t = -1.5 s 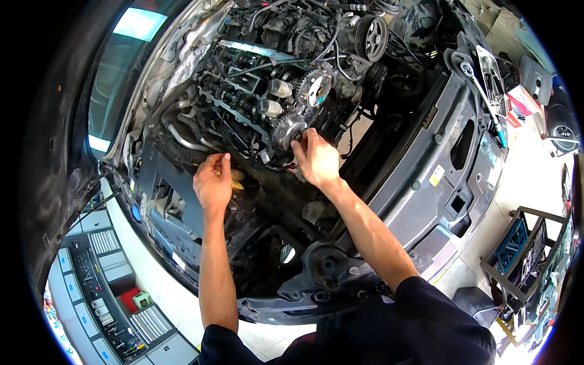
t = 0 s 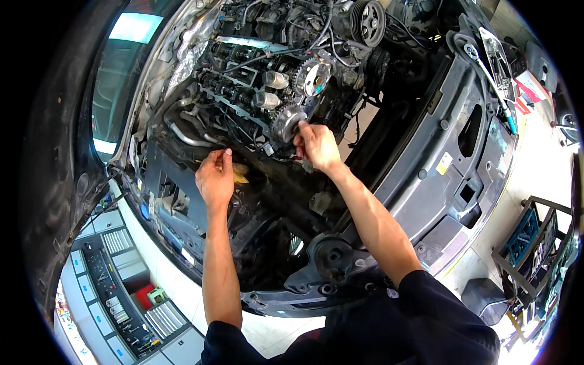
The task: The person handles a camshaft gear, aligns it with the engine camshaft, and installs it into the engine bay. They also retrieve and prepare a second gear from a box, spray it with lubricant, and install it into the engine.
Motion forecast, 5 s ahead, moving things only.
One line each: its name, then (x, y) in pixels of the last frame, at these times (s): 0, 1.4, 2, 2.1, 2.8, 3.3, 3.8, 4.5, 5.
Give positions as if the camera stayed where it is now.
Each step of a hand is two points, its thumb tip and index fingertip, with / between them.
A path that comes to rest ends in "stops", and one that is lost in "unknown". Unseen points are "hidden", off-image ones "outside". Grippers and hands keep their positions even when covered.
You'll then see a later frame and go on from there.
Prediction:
right hand: (297, 128)/(302, 141) (297, 125)/(300, 136) (294, 128)/(303, 134) (294, 126)/(296, 137) (297, 124)/(297, 136) (291, 131)/(291, 144) (292, 135)/(298, 135) (294, 134)/(303, 127) (296, 130)/(300, 126)

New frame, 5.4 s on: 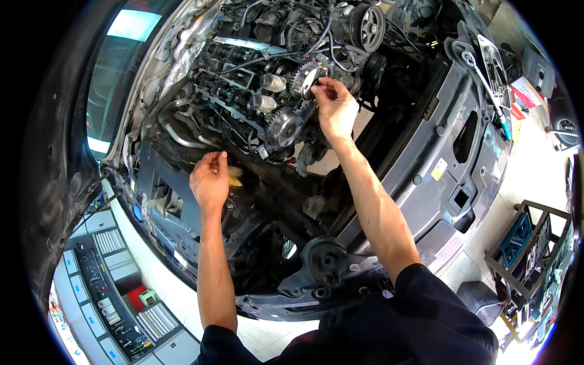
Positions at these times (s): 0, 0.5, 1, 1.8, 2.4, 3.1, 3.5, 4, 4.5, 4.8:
left hand: (223, 153)/(218, 156) (225, 152)/(219, 155) (267, 124)/(294, 128) (269, 120)/(298, 127) (267, 129)/(300, 119) (270, 129)/(299, 124) (263, 124)/(295, 120) (297, 171)/(281, 157) (455, 231)/(448, 218) (480, 191)/(471, 183)
right hand: (314, 88)/(321, 82) (315, 88)/(321, 82) (291, 131)/(301, 118) (296, 100)/(321, 62) (303, 100)/(335, 62) (299, 138)/(300, 130) (347, 165)/(353, 147) (495, 260)/(501, 253) (530, 299)/(536, 306) (553, 272)/(557, 286)

